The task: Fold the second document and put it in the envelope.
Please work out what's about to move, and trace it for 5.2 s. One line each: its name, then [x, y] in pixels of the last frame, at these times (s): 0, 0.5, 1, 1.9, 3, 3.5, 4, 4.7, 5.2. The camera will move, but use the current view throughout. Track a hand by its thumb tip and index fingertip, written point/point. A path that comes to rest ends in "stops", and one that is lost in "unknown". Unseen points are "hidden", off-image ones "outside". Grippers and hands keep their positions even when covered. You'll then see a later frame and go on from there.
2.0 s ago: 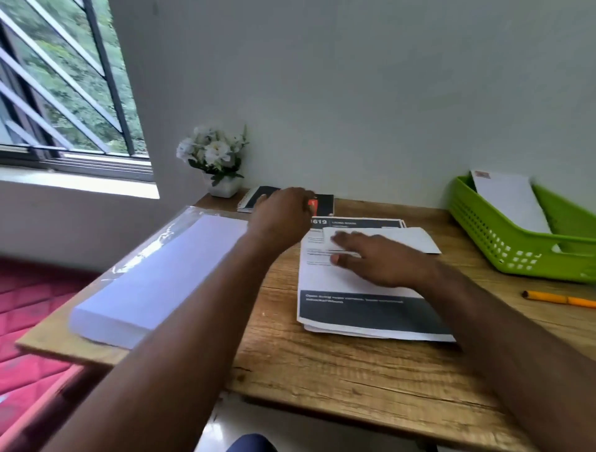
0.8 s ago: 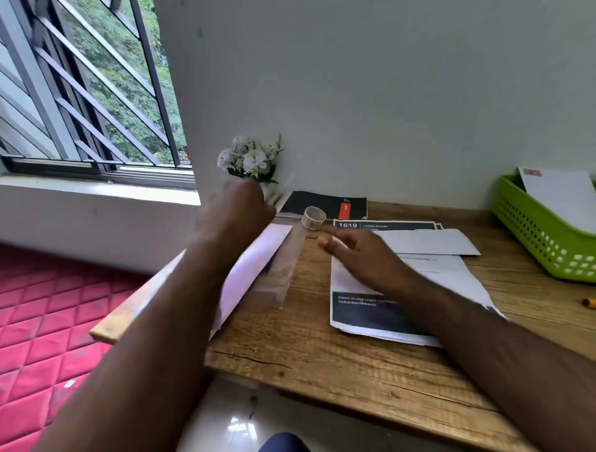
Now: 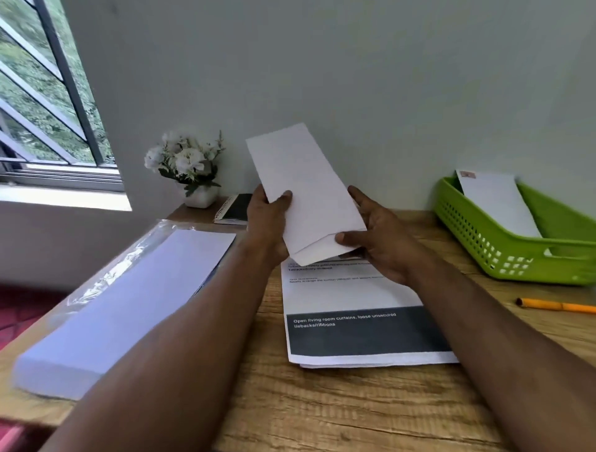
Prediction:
long white envelope: [305, 193] [304, 206] [272, 197] [270, 199] hidden hidden [256, 194] [254, 198] [252, 198]
folded white document: [395, 244] [395, 244] [395, 244] [395, 244] [395, 244] [395, 244] [395, 244] [354, 225] [348, 233]
left hand: [292, 197]/[289, 182] [295, 203]/[278, 184] [249, 166]/[290, 168] [243, 172]/[282, 170] unknown
right hand: [334, 240]/[338, 189] [336, 227]/[342, 190] [325, 225]/[324, 212] [286, 272]/[293, 227] unknown

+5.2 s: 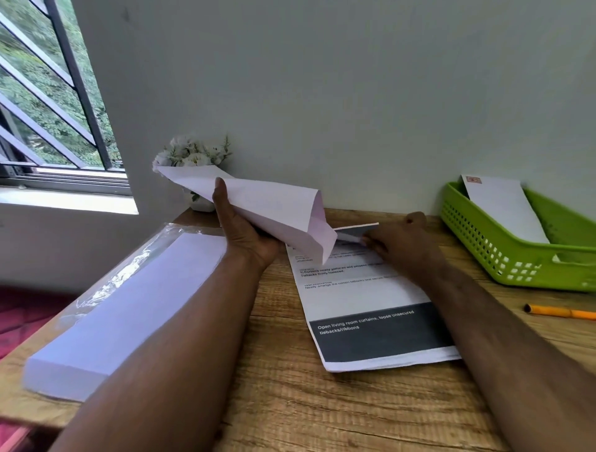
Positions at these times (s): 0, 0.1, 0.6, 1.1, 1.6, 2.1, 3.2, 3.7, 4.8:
long white envelope: [259, 203] [255, 202] [252, 202] [253, 201] [253, 198] [253, 200] [305, 212] [343, 242] [350, 244]
folded white document: [354, 239] [356, 225] [395, 246] [374, 237] [369, 246] [352, 265] [348, 262] hidden hidden
left hand: [230, 179]/[262, 183] [225, 178]/[258, 181] [225, 177]/[261, 183] [226, 178]/[266, 181] [226, 181]/[269, 183] [226, 182]/[269, 183] [269, 184]/[331, 197] [321, 227]/[299, 199] [335, 275]/[337, 269]
right hand: [362, 233]/[368, 243] [377, 214]/[377, 220] [369, 231]/[385, 241] [362, 221]/[363, 231] [357, 226]/[361, 226] [370, 261]/[356, 235] [338, 235]/[334, 199] [339, 303]/[324, 264] [373, 280]/[381, 228]

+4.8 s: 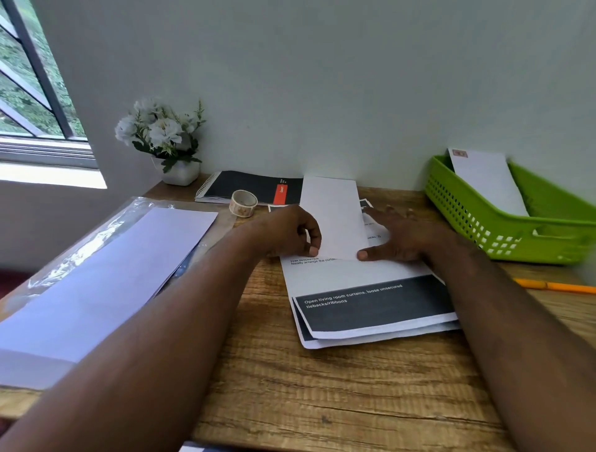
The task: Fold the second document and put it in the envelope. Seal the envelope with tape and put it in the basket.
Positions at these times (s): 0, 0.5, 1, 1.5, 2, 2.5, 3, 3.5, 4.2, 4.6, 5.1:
long white envelope: [332, 218] [339, 216] [337, 218] [337, 210] [352, 133] [331, 230] [316, 242] [330, 242] stops
small roll of stamp tape: [243, 203] [243, 203] [243, 203] [243, 203] [243, 203] [243, 203] [249, 200] [323, 196] [339, 197] stops
left hand: [315, 250]/[318, 245] [328, 247]/[333, 246] [331, 256]/[337, 245] [342, 252]/[339, 238] [283, 133]/[290, 117] [261, 220]/[256, 186] [245, 206]/[246, 194] [322, 193]/[323, 193] [341, 220]/[343, 198] [340, 216]/[344, 197] [333, 206]/[337, 208]
right hand: [355, 255]/[365, 203] [357, 255]/[365, 207] [355, 258]/[346, 234] [356, 243]/[360, 252] [404, 166]/[429, 154] [395, 225]/[392, 217] [366, 240]/[364, 223] [358, 238]/[349, 224] [338, 213]/[339, 183] [346, 196]/[343, 182] [347, 197]/[343, 185]

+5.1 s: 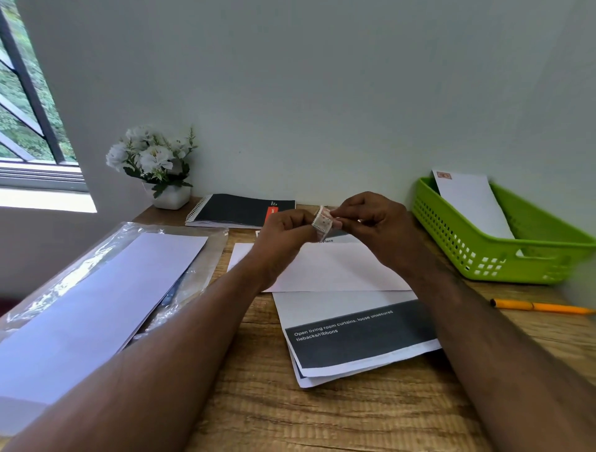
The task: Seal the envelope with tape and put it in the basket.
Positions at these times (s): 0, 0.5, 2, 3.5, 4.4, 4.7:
small roll of stamp tape: [323, 224] [322, 223] [321, 221] [241, 231] stops
small red stamp: hidden hidden [331, 219] [309, 227] [356, 214] [376, 238]
left hand: [321, 231]/[325, 233] [331, 232]/[334, 228] [329, 228]/[327, 229] [305, 216]/[309, 228] [335, 247]/[328, 226] [338, 273]/[342, 253]
right hand: [335, 222]/[331, 210] [328, 225]/[329, 213] [331, 216]/[334, 215] [328, 216]/[336, 218] [358, 219]/[355, 204] [377, 245]/[374, 234]

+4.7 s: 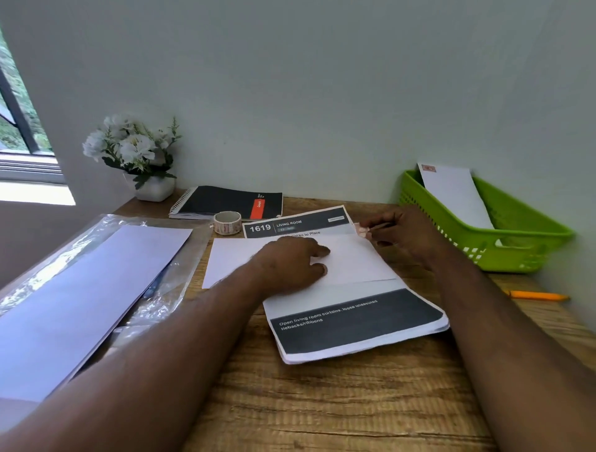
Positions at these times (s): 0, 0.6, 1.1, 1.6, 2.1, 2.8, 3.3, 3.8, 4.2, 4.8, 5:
long white envelope: [303, 261] [284, 265] [285, 267] [284, 267] [283, 267] [284, 266] [284, 266] [283, 266] [284, 267] [282, 263] [280, 260]
small red stamp: [361, 229] [358, 240] [357, 243] [352, 244] [353, 246] [357, 243] [357, 244] [351, 242] [353, 242] [351, 239] [355, 228]
left hand: [324, 264]/[329, 245] [339, 243]/[344, 237] [340, 242]/[357, 231] [339, 241]/[362, 238] [339, 241]/[362, 238] [338, 240]/[351, 226] [341, 242]/[352, 230] [338, 242]/[336, 217] [343, 240]/[329, 217] [342, 239]/[319, 229] [336, 220]/[324, 217]
right hand: [363, 236]/[360, 225] [356, 244]/[354, 232] [354, 244]/[350, 237] [358, 244]/[350, 237] [358, 241]/[351, 238] [358, 237]/[358, 236] [360, 250]/[359, 239] [347, 239]/[349, 219] [355, 241]/[365, 215] [346, 241]/[350, 229] [350, 235]/[356, 237]

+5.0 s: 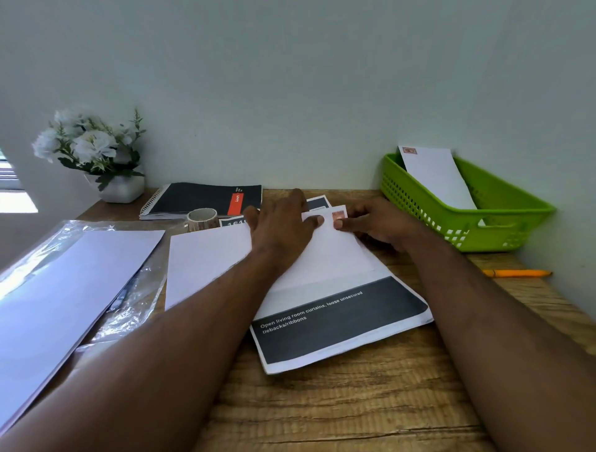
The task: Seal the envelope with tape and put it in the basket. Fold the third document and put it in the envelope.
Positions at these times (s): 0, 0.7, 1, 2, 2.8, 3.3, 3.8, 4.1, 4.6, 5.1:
long white envelope: [261, 256] [311, 178] [407, 61] [456, 171] [464, 174] [452, 174] stops
small red stamp: [338, 217] [355, 100] outside [411, 135] [424, 135] [419, 135] stops
printed sheet with dark bands: [321, 284] [321, 284] [321, 284] [321, 284] [321, 284] [321, 284] [317, 270] [306, 274] [309, 280] [313, 293]
left hand: [317, 211]/[304, 208] [323, 106]/[317, 110] outside [448, 159]/[460, 163] unknown
right hand: [333, 225]/[339, 227] [392, 139]/[379, 137] [421, 142]/[409, 116] [502, 189]/[497, 170] [499, 186]/[495, 173] [501, 149]/[508, 148] [333, 211]/[332, 204] [328, 247]/[330, 229] [332, 249]/[332, 232] [336, 240]/[345, 228]

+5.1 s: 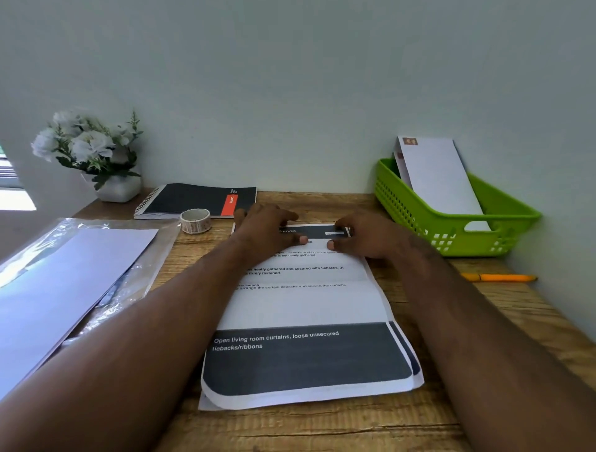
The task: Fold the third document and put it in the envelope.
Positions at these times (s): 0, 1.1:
printed sheet with dark bands: [300, 294] [308, 271]
left hand: [308, 234]/[300, 211] [294, 234]/[300, 236]
right hand: [326, 242]/[336, 231] [331, 229]/[322, 231]

